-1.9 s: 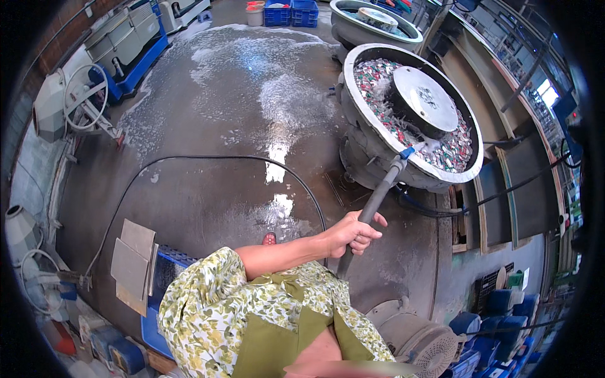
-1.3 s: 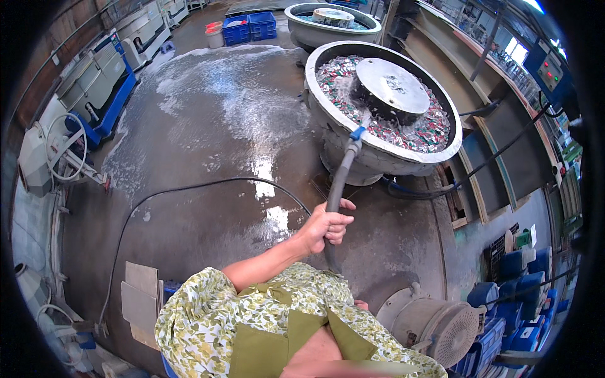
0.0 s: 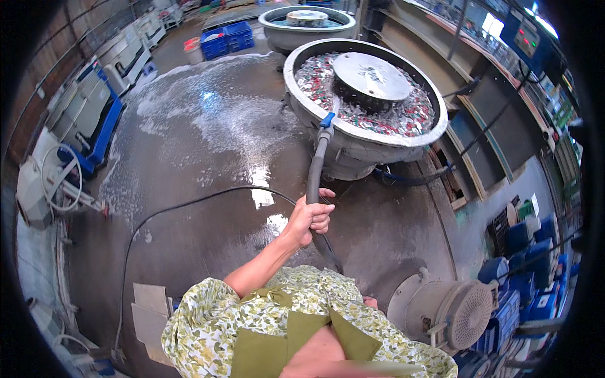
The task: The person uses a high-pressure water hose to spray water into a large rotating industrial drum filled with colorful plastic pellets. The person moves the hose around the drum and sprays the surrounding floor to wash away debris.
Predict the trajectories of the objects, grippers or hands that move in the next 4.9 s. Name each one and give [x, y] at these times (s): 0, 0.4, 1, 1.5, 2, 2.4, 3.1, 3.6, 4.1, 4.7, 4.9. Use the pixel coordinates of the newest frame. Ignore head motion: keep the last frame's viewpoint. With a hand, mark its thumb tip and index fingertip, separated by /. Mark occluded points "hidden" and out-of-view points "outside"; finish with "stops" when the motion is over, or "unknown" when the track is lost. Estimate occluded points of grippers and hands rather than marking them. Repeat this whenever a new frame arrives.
dark water hose with blue valve nozzle: [313, 181] [369, 184] [399, 168] [428, 222] [462, 217] [475, 201] [485, 149] [481, 129] [466, 130] [447, 171] [446, 191]
left hand: [332, 207]/[332, 197] [380, 210]/[382, 201] [409, 193]/[409, 185] [439, 245]/[437, 235] [468, 242]/[466, 233] [482, 223]/[480, 215] [493, 166]/[490, 161] [489, 142]/[486, 138] [474, 141]/[469, 135] [456, 174]/[450, 170] [455, 194]/[450, 194]
right hand: [361, 303]/[358, 298] [365, 320]/[363, 314] [368, 324]/[365, 318] [409, 324]/[408, 319] [411, 329]/[409, 328] [452, 296]/[455, 287] [480, 233]/[478, 227] [473, 237]/[469, 236] [465, 225]/[460, 224] [461, 226]/[455, 225] [452, 240]/[447, 240]

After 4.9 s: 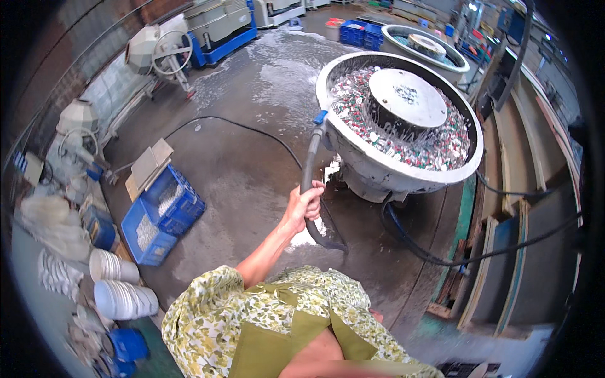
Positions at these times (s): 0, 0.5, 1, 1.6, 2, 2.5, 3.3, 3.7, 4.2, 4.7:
dark water hose with blue valve nozzle: [307, 173] [313, 197] [299, 185] [298, 186] [290, 181] [323, 189] [313, 160] [299, 151] [315, 159] [315, 158]
left hand: [321, 190]/[322, 190] [314, 219]/[317, 220] [302, 210]/[306, 208] [300, 211]/[304, 207] [294, 207]/[299, 202] [320, 216]/[326, 213] [320, 185]/[323, 181] [304, 174]/[307, 171] [307, 185]/[315, 182] [310, 185]/[318, 181]
right hand: [373, 314]/[369, 310] [346, 319]/[344, 313] [345, 328]/[344, 322] [343, 323]/[342, 315] [331, 332]/[332, 327] [341, 324]/[340, 318] [360, 315]/[357, 307] [342, 304]/[341, 296] [320, 313]/[321, 306] [320, 313]/[321, 306]

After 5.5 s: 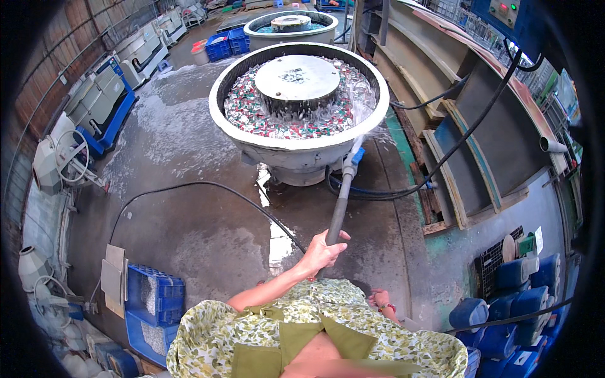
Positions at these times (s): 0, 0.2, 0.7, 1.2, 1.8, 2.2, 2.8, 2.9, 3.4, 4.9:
dark water hose with blue valve nozzle: [337, 218] [345, 210] [304, 193] [251, 201] [222, 200] [185, 209] [192, 219] [186, 216] [168, 212] [229, 212]
left hand: [346, 245]/[346, 237] [355, 237]/[355, 229] [322, 212]/[321, 204] [274, 215]/[272, 208] [235, 225]/[239, 217] [193, 233]/[198, 226] [197, 244]/[201, 238] [191, 240]/[195, 234] [175, 232]/[178, 226] [243, 235]/[245, 227]
right hand: [375, 296]/[371, 290] [376, 302]/[370, 297] [381, 296]/[376, 292] [370, 277]/[365, 274] [342, 282]/[337, 277] [314, 303]/[311, 296] [319, 306]/[315, 299] [320, 303]/[316, 296] [300, 295]/[296, 288] [332, 316]/[330, 310]

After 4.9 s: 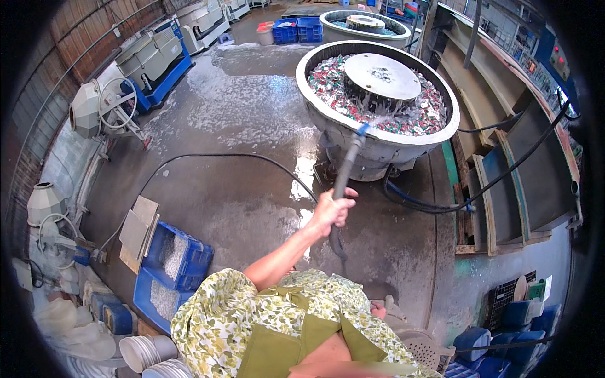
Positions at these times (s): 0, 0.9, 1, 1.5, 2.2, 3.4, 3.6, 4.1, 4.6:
dark water hose with blue valve nozzle: [342, 178] [372, 192] [367, 186] [343, 165] [322, 127] [376, 132] [380, 151] [334, 141] [383, 146]
left hand: [353, 202]/[353, 196] [377, 219]/[379, 214] [378, 212]/[378, 207] [358, 195]/[356, 189] [277, 200]/[288, 190] [207, 235]/[209, 233] [205, 249]/[206, 248] [207, 230]/[209, 229] [221, 249]/[223, 249]
right hand: [372, 308]/[371, 303] [384, 305]/[382, 301] [391, 296]/[391, 293] [391, 213]/[387, 204] [317, 138]/[324, 132] [368, 138]/[383, 132] [372, 155]/[386, 149] [325, 146]/[342, 138] [375, 151]/[391, 146]

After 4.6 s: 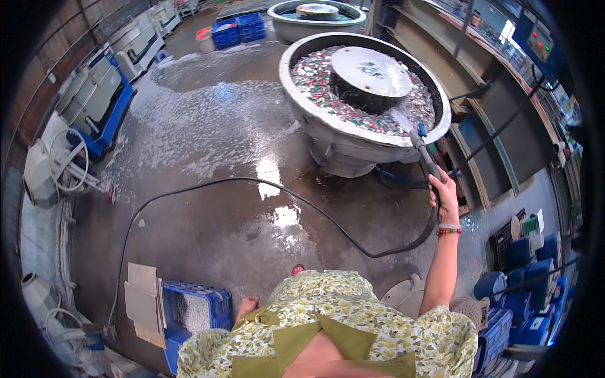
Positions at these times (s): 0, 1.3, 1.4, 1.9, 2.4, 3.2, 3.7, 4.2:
dark water hose with blue valve nozzle: [432, 168] [451, 176] [455, 178] [467, 190] [448, 179] [444, 179] [443, 171] [384, 148]
left hand: [256, 300]/[256, 299] [272, 321]/[272, 318] [271, 320]/[271, 318] [274, 302]/[273, 299] [280, 320]/[279, 317] [286, 320]/[286, 317] [288, 324]/[287, 325] [245, 300]/[245, 297]
right hand: [430, 177]/[435, 165] [451, 179]/[448, 174] [455, 184]/[453, 178] [469, 200]/[466, 187] [447, 194]/[447, 174] [445, 190]/[444, 175] [443, 184]/[445, 167] [384, 162]/[387, 144]

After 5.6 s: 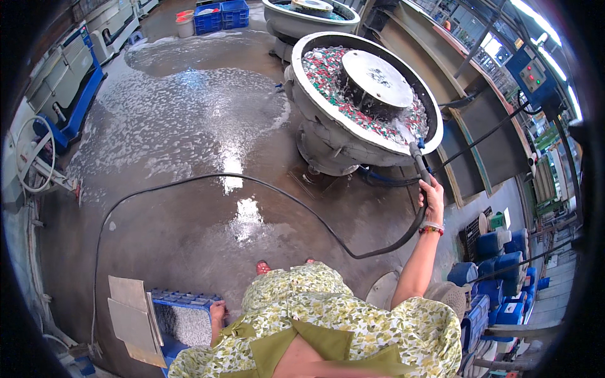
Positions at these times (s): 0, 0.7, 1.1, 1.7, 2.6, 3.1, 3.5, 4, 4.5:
dark water hose with blue valve nozzle: [424, 176] [427, 169] [417, 159] [393, 153] [357, 103] [325, 71] [297, 66] [304, 45] [313, 61]
left hand: [224, 303]/[224, 300] [229, 297]/[230, 298] [221, 287]/[222, 290] [208, 313]/[209, 310] [204, 274]/[206, 273] [180, 260]/[181, 258] [139, 231]/[141, 229] [146, 207]/[149, 206] [160, 151]/[161, 151]
right hand: [420, 180]/[424, 172] [422, 177]/[428, 166] [413, 169]/[416, 157] [390, 162]/[394, 147] [364, 105]/[361, 104] [330, 72]/[327, 74] [298, 65]/[300, 66] [297, 48]/[306, 49] [307, 60]/[316, 61]

